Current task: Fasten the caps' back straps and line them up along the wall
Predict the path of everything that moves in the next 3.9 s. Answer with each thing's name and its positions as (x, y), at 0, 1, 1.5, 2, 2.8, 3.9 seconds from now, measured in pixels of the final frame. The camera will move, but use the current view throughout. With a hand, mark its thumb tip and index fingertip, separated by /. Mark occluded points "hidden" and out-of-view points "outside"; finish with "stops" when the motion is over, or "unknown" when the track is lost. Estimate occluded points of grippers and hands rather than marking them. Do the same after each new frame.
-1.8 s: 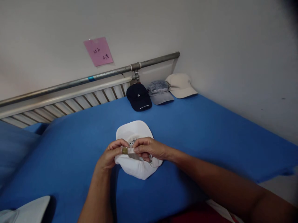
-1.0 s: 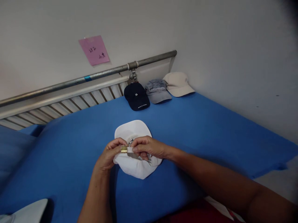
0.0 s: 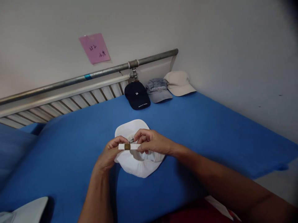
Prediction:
left hand: (129, 146)/(127, 144) (125, 142)/(127, 140) (130, 149)/(130, 151) (132, 152)/(131, 152) (132, 152)/(131, 152) (130, 147)/(127, 152)
right hand: (138, 150)/(135, 143) (137, 147)/(136, 143) (135, 149)/(136, 146) (133, 151)/(136, 153) (132, 149)/(137, 153) (135, 147)/(138, 149)

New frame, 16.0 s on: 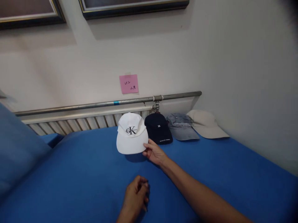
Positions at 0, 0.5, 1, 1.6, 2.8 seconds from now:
right hand: (142, 145)/(144, 140) (141, 139)/(142, 138) (145, 140)/(146, 137) (143, 141)/(144, 138) (143, 153)/(139, 149)

